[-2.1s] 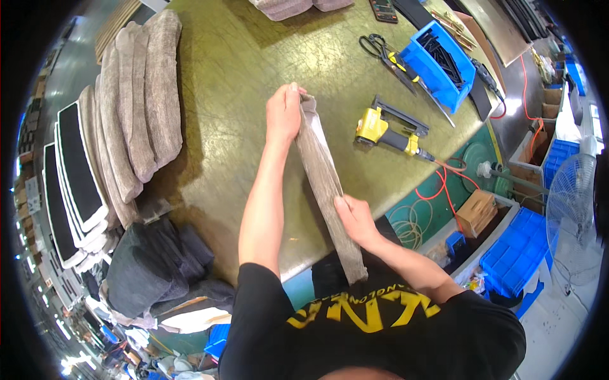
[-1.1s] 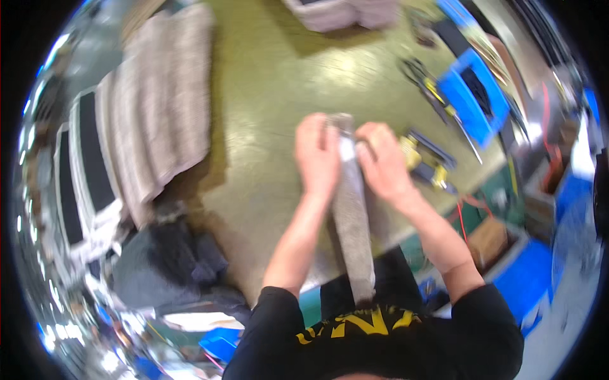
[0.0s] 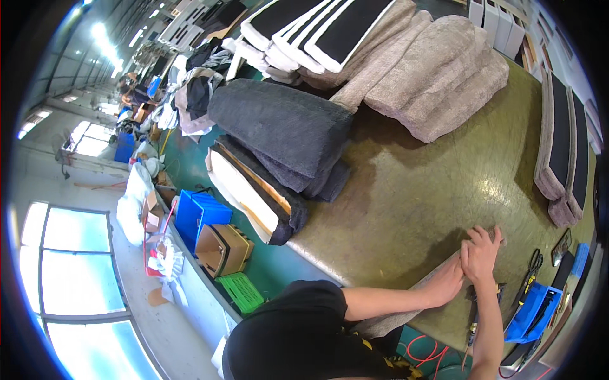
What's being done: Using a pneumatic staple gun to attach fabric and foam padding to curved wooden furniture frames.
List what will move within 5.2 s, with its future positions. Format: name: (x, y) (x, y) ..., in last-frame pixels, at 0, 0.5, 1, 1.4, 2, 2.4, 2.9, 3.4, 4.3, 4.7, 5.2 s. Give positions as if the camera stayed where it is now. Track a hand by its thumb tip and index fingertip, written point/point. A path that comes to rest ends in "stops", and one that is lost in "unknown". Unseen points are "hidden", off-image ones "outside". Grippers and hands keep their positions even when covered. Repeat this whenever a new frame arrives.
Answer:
fabric-covered curved wooden panel: (426, 285) (432, 285) (415, 289) (411, 278) (400, 281) (401, 274) (414, 266) (405, 275) (418, 265) (408, 271) (408, 269)
yellow pneumatic staple gun: (475, 310) (475, 310) (475, 310) (475, 310) (475, 310) (475, 310) (475, 310) (475, 310) (492, 296) (405, 328) (367, 322)
left hand: (459, 280)/(463, 252) (411, 323)/(416, 299) (353, 323)/(347, 308) (347, 307)/(338, 298) (347, 310)/(343, 309) (342, 310)/(341, 296) (352, 296)/(351, 290) (345, 304)/(352, 298) (343, 306)/(352, 300) (345, 307)/(352, 302) (346, 310)/(352, 305)
right hand: (465, 246)/(466, 244) (459, 250)/(461, 249) (446, 225)/(450, 227) (359, 306)/(352, 289) (343, 303)/(338, 296) (356, 301)/(349, 294) (397, 276)/(410, 262) (398, 270)/(415, 257) (480, 313)/(501, 300) (393, 341)/(400, 333) (366, 334)/(373, 320)

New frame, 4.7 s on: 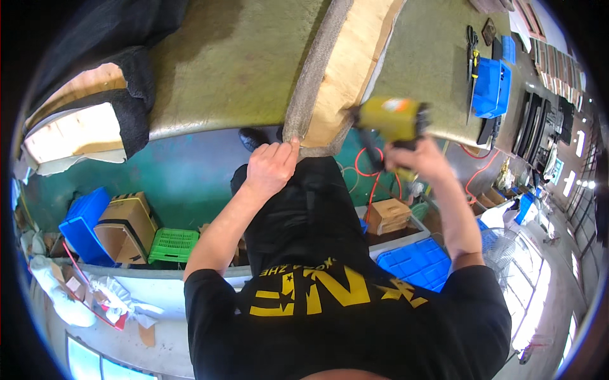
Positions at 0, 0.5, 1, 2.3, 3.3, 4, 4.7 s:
fabric-covered curved wooden panel: (346, 57) (347, 52) (347, 43) (367, 46) (402, 41) (397, 48) (379, 43)
yellow pneumatic staple gun: (393, 128) (335, 151) (437, 90) (449, 77) (449, 77) (449, 77) (457, 58)
left hand: (290, 155)/(295, 140) (294, 157)/(297, 145) (294, 151)/(279, 142) (355, 58)/(338, 25) (411, 12)/outside (414, 6)/outside (405, 9)/outside
right hand: (392, 153)/(389, 139) (348, 168)/(341, 145) (432, 107)/(439, 95) (410, 18)/outside (415, 18)/(406, 22) (422, 15)/(414, 19) (449, 69)/(444, 61)

